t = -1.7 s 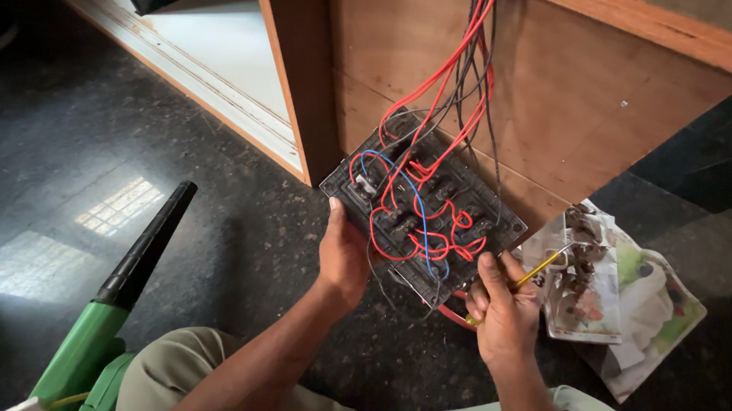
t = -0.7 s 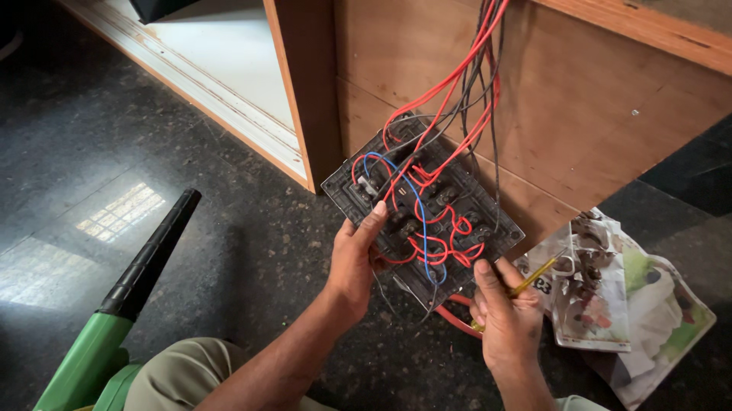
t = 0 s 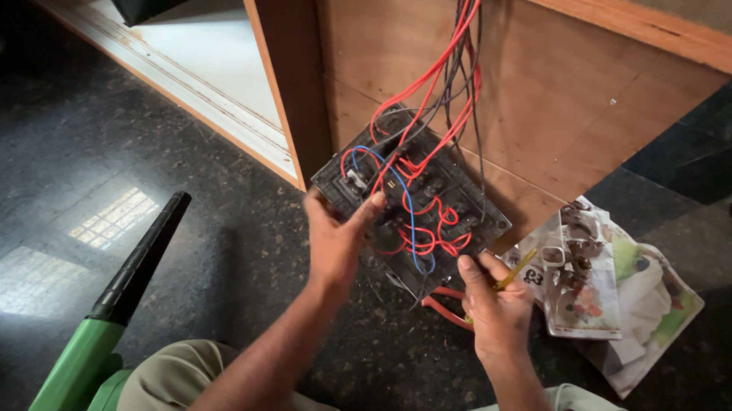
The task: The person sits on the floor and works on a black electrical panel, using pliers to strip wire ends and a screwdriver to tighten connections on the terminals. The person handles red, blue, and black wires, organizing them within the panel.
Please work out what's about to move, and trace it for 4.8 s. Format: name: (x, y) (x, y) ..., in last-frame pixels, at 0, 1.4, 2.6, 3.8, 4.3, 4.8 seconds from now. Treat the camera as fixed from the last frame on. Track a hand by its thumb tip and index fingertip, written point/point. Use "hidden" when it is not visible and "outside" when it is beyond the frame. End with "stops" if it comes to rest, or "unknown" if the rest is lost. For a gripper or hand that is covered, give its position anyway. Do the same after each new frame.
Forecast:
black electrical switch panel: (411, 203) (388, 200) (353, 181) (367, 186) stops
yellow screwdriver: (507, 280) (512, 277) (433, 159) (430, 177) (417, 162) (416, 164)
left hand: (377, 200)/(335, 186) (380, 189)/(326, 179) (360, 185)/(299, 185) (366, 190)/(310, 192) stops
right hand: (465, 260)/(461, 260) (469, 245)/(479, 238) (393, 186)/(405, 174) (431, 187)/(434, 165) (423, 175)/(427, 155) (447, 171)/(472, 161)

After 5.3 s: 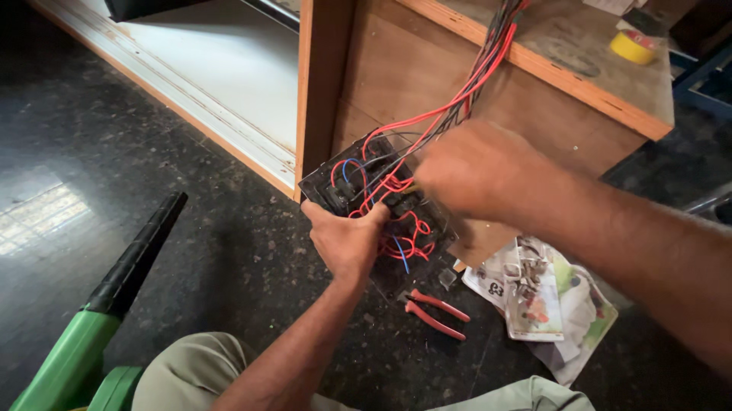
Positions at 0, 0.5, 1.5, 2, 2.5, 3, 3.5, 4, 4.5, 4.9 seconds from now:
black electrical switch panel: (380, 205) (381, 207) (380, 205) (381, 207) (380, 206) (381, 206) (380, 205) (379, 205) (363, 187) (365, 188)
yellow screwdriver: (416, 188) (420, 188) (428, 187) (441, 180) (442, 174) (449, 177) (436, 185) (422, 186) (415, 183) (418, 168)
short red wire: (415, 228) (415, 228) (415, 228) (415, 228) (415, 228) (415, 228) (415, 228) (415, 228) (392, 185) (399, 184)
right hand: (445, 198)/(448, 192) (439, 187)/(444, 178) (435, 191)/(442, 175) (431, 192)/(439, 180) (439, 180)/(442, 171) (435, 186)/(443, 172) (440, 197)/(448, 182) (416, 209)/(428, 199) (395, 192)/(397, 188) (398, 186)/(403, 202)

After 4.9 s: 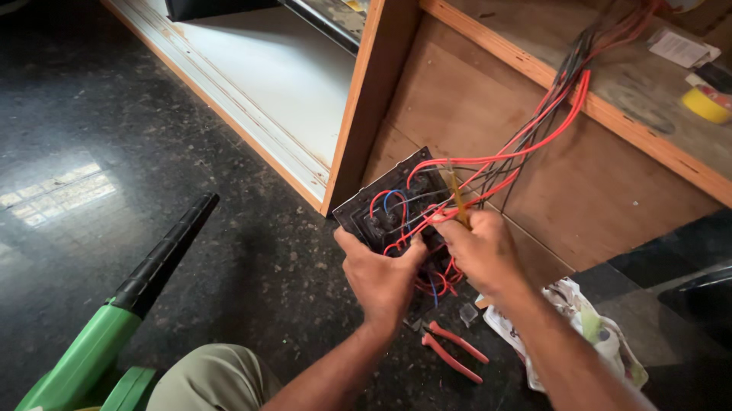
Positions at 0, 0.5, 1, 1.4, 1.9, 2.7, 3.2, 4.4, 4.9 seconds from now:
black electrical switch panel: (404, 220) (418, 235) (414, 229) (416, 227) (430, 224) (433, 229) (446, 243) stops
yellow screwdriver: (460, 204) (451, 234) (447, 211) (423, 231) (470, 251) (498, 253) (491, 280) (516, 291) (507, 300)
short red wire: (440, 219) (446, 248) (441, 236) (415, 239) (449, 259) (484, 264) (491, 277) (480, 287) (482, 288)
left hand: (418, 235)/(363, 226) (432, 242)/(380, 234) (425, 243)/(373, 238) (413, 238)/(366, 227) (435, 259)/(361, 233) (439, 260)/(456, 245) (458, 279)/(462, 255) (456, 287)/(461, 280) (457, 286)/(460, 279)
right hand: (437, 221)/(440, 236) (446, 240)/(459, 246) (436, 228)/(445, 241) (406, 249)/(407, 259) (442, 262)/(444, 257) (490, 267)/(488, 260) (472, 277)/(480, 283) (477, 286)/(469, 292) (482, 290)/(487, 271)

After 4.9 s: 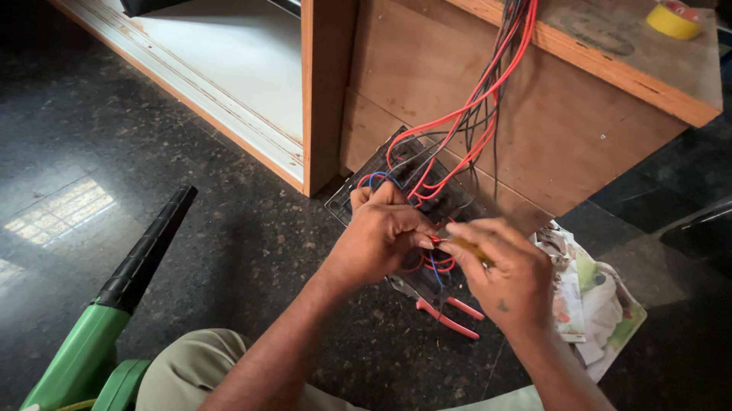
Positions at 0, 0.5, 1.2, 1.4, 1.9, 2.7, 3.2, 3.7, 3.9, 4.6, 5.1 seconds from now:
black electrical switch panel: (409, 202) (400, 195) (390, 187) (398, 190) (399, 187) (408, 193) (403, 194) stops
yellow screwdriver: (469, 249) (458, 299) (382, 337) (365, 329) (399, 344) stops
red-handled pliers: (436, 307) (436, 307) (436, 307) (436, 307) (429, 295) (510, 321) (507, 251) (491, 232) (483, 264) (514, 249) (511, 242)
short red wire: (438, 239) (433, 238) (427, 220) (431, 222) (433, 221) (440, 230) (431, 226) (426, 230) (435, 224) (442, 226) (438, 231)
left hand: (430, 244)/(432, 236) (417, 243)/(416, 236) (405, 232)/(409, 228) (408, 234)/(409, 230) (409, 233)/(410, 226) (417, 237)/(419, 227) (407, 235)/(407, 227) (408, 237)/(407, 232) (409, 238)/(407, 234) (418, 236)/(421, 231) (418, 234)/(419, 232)
right hand: (456, 245)/(458, 225) (426, 283)/(443, 245) (379, 333)/(383, 328) (373, 344)/(368, 330) (438, 331)/(443, 291) (508, 356)/(510, 347) (542, 287)/(523, 229) (522, 244)/(524, 204) (498, 283)/(515, 285) (546, 292)/(544, 218) (545, 283)/(552, 205)

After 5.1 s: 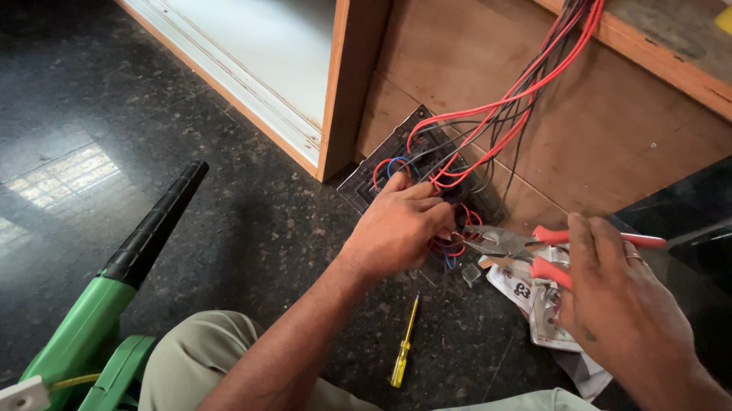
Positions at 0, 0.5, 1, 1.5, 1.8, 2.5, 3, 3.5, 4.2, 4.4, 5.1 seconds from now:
red-handled pliers: (538, 250) (534, 250) (520, 285) (525, 297) (550, 253) (518, 300) (480, 264) (481, 264) (480, 263) (480, 263) (471, 266)
left hand: (438, 233)/(441, 232) (435, 232)/(441, 229) (440, 243)/(440, 239) (444, 255)/(449, 245) (439, 236)/(446, 221) (435, 245)/(448, 238) (450, 232)/(458, 222) (448, 229)/(454, 218) (439, 233)/(453, 220) stops
right hand: (564, 294)/(581, 215) (559, 286)/(581, 212) (509, 308)/(551, 322) (535, 321)/(539, 331) (585, 303)/(584, 223) (526, 312)/(518, 332) (478, 281)/(465, 292) (471, 278)/(469, 301) (475, 280)/(469, 283) (472, 279)/(460, 300) (464, 284)/(447, 287)

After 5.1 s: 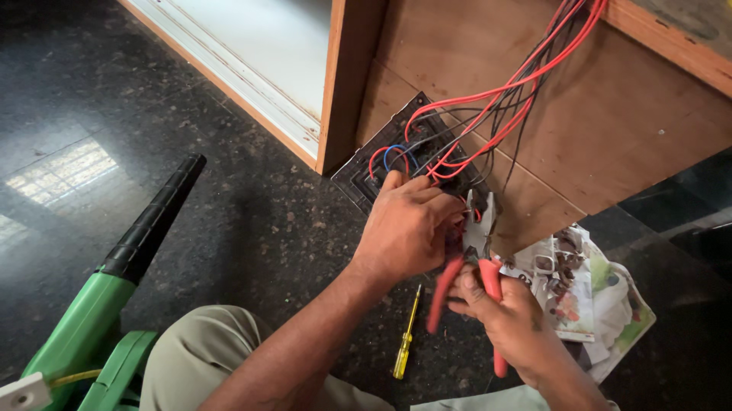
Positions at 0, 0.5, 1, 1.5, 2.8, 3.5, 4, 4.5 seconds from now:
black electrical switch panel: (416, 180) (417, 182) (412, 173) (424, 175) (417, 186) (417, 184) (423, 185) (427, 202)
yellow screwdriver: (408, 333) (408, 333) (408, 333) (408, 333) (525, 240) (515, 220) (493, 216) (514, 209)
red-handled pliers: (475, 258) (480, 260) (492, 320) (449, 289) (452, 309) stops
short red wire: (464, 213) (463, 219) (454, 208) (462, 206) (457, 210) (462, 216) (454, 197) (459, 198)
left hand: (440, 228)/(458, 215) (446, 229)/(457, 217) (437, 204)/(444, 196) (445, 206)/(446, 191) (440, 211)/(444, 208) (441, 216)/(445, 209) (379, 174)/(347, 168) (350, 194)/(408, 177)
right hand: (467, 277)/(449, 280) (467, 278)/(456, 285) (489, 334)/(475, 332) (436, 301)/(462, 275) (481, 224)/(471, 203) (478, 217)/(476, 211) (474, 212)/(478, 198) (481, 202)/(490, 195)

